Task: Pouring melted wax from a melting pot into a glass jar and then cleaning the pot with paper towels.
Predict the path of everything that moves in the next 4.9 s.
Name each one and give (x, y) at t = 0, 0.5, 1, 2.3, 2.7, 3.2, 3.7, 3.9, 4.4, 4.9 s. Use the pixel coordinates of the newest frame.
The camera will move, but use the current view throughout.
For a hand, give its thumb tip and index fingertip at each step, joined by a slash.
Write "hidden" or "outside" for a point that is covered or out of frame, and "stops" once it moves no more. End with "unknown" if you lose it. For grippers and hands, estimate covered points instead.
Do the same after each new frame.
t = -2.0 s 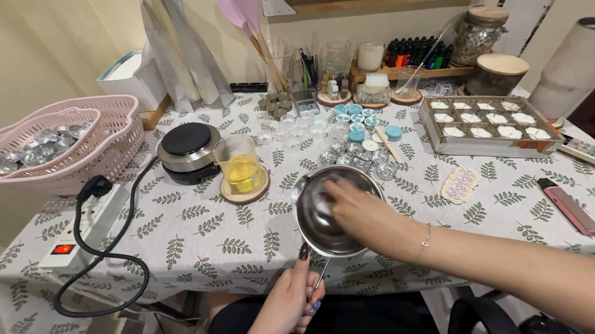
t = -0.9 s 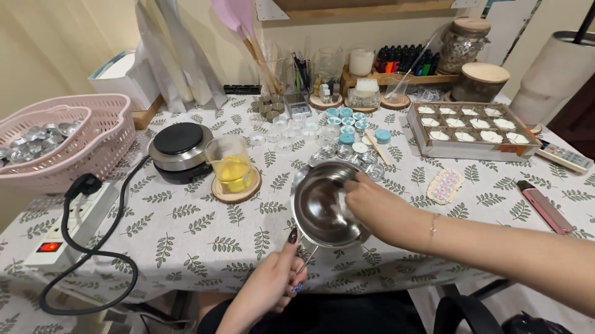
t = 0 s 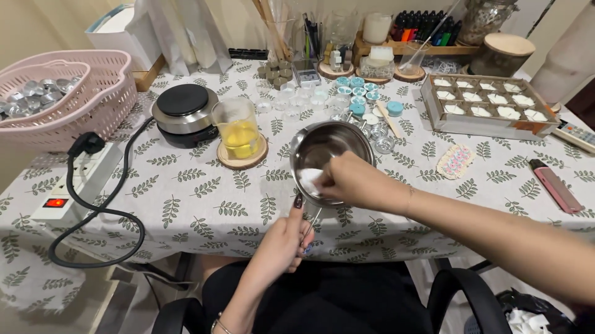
stainless steel melting pot: (331, 160) (333, 169) (343, 184) (141, 165) (148, 159) (157, 165) (190, 178) (273, 187) (317, 188) (308, 191)
white paper towel: (311, 180) (365, 187) (411, 172) (390, 174) (391, 174) (391, 176) (407, 176) (423, 155) (307, 158) (303, 164)
left hand: (296, 202)/(301, 247) (295, 208)/(300, 255) (303, 234)/(296, 280) (122, 229)/(116, 251) (156, 234)/(149, 249) (161, 233)/(158, 246) (167, 262)/(156, 280) (213, 256)/(191, 271) (276, 185)/(243, 180) (262, 199)/(239, 194)
right hand: (325, 191)/(325, 185) (374, 195)/(375, 193) (424, 182)/(416, 184) (402, 179)/(398, 172) (403, 178)/(398, 171) (404, 180)/(399, 173) (428, 170)/(419, 165) (447, 146)/(435, 140) (323, 177)/(312, 170) (337, 171)/(321, 165)

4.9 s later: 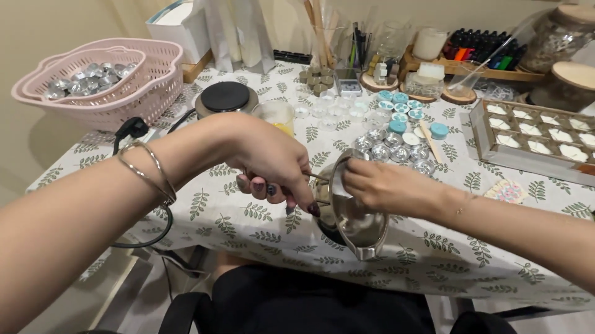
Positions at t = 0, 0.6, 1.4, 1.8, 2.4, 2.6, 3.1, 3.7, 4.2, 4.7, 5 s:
stainless steel melting pot: (351, 212) (351, 196) (357, 200) (326, 198) (427, 213) (471, 221) (498, 255) (376, 198) (396, 111) (180, 31) (127, 39)
white paper towel: (340, 180) (351, 227) (344, 201) (371, 199) outside outside outside outside hidden hidden hidden
left hand: (304, 213)/(283, 204) (305, 213)/(281, 211) (307, 228)/(283, 228) (278, 244)/(257, 249) (359, 260)/(341, 259) (395, 262)/(378, 259) (415, 281)/(408, 278) (320, 229)/(312, 224) (338, 201)/(327, 204) (195, 127)/(188, 145) (159, 129)/(155, 143)
right hand: (374, 192)/(358, 183) (359, 231)/(351, 223) (347, 204)/(336, 198) (399, 195)/(377, 188) outside outside outside outside (537, 157)/(514, 143) (333, 23)/(326, 22) outside/(256, 1)

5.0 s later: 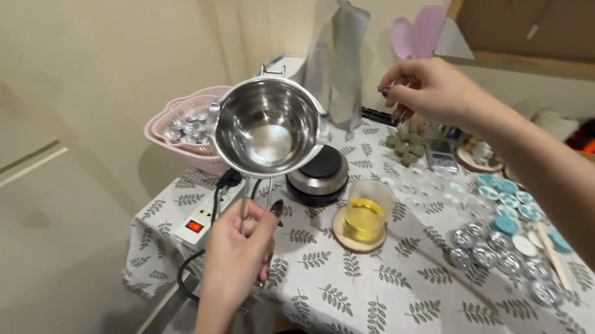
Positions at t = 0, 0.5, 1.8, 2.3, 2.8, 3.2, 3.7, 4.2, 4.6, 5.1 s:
stainless steel melting pot: (268, 127) (260, 125) (252, 123) (214, 123) (230, 134) (351, 188) outside outside (446, 313) (447, 313)
white paper towel: hidden hidden hidden (281, 68) (312, 119) (350, 183) (435, 325) outside (430, 309) (433, 307)
left hand: (275, 215)/(267, 227) (272, 203)/(266, 214) (263, 202)/(260, 213) (237, 195)/(231, 205) (248, 210)/(240, 219) (323, 291)/(311, 289) outside outside outside outside
right hand: (392, 91)/(385, 92) (365, 90)/(360, 91) (368, 93)/(367, 88) (304, 86)/(304, 87) unknown

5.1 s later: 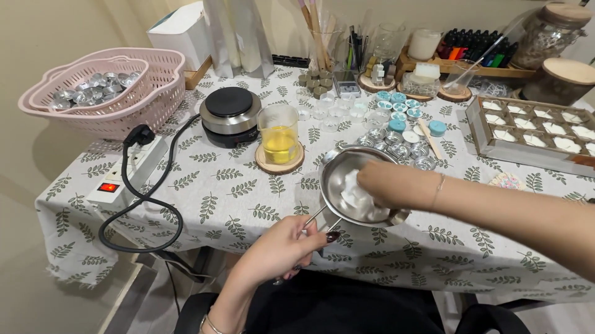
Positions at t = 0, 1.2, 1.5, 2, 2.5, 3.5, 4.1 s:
stainless steel melting pot: (361, 186) (362, 184) (368, 193) (380, 197) (377, 202) (379, 195) (376, 202)
white paper towel: (358, 196) (344, 196) (374, 184) (357, 182) (362, 183) (355, 199) (383, 174)
left hand: (327, 237)/(313, 246) (329, 246)/(314, 254) (329, 248)/(313, 255) (341, 256)/(323, 259) (347, 257)/(329, 264) (348, 258)/(334, 263) (326, 255)/(308, 258)
right hand: (375, 198)/(371, 194) (351, 220)/(348, 220) (403, 192)/(387, 185) (360, 196)/(358, 205) (374, 167)/(365, 177) (356, 182)/(351, 189) (418, 191)/(388, 183)

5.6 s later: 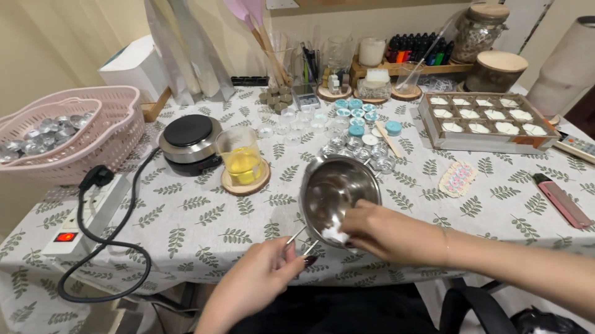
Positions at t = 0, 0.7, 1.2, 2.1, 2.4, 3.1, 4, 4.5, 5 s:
stainless steel melting pot: (339, 199) (426, 192) (514, 209) (510, 206) (519, 211) (506, 181) (143, 120) (127, 119) (126, 121)
white paper towel: (336, 233) (497, 213) outside outside outside hidden hidden hidden hidden
left hand: (302, 262)/(285, 269) (377, 252)/(360, 255) (449, 265)/(428, 264) (448, 259)/(430, 259) (454, 259)/(435, 261) (454, 241)/(437, 247) (183, 205)/(177, 219) (163, 190)/(164, 204) (128, 185)/(162, 198)
right hand: (354, 243)/(343, 233) (504, 208)/(487, 199) outside outside outside outside (308, 134)/(301, 127) (276, 105)/(268, 100) (275, 92)/(267, 90)

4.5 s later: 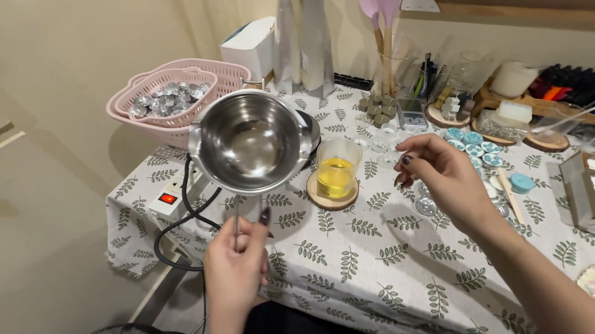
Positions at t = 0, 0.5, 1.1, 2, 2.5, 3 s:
stainless steel melting pot: (250, 142) (246, 139) (251, 135) (243, 135) (251, 74) (322, 78)
left hand: (264, 225)/(261, 240) (233, 208)/(257, 226) (264, 203)/(261, 217) (257, 212)/(250, 224) (222, 157)/(208, 155) (286, 75)/(276, 82)
right hand: (409, 162)/(399, 152) (408, 142)/(397, 135) (409, 145)/(399, 141) (410, 147)/(401, 142) (433, 132)/(424, 128) (489, 151)/(478, 143)

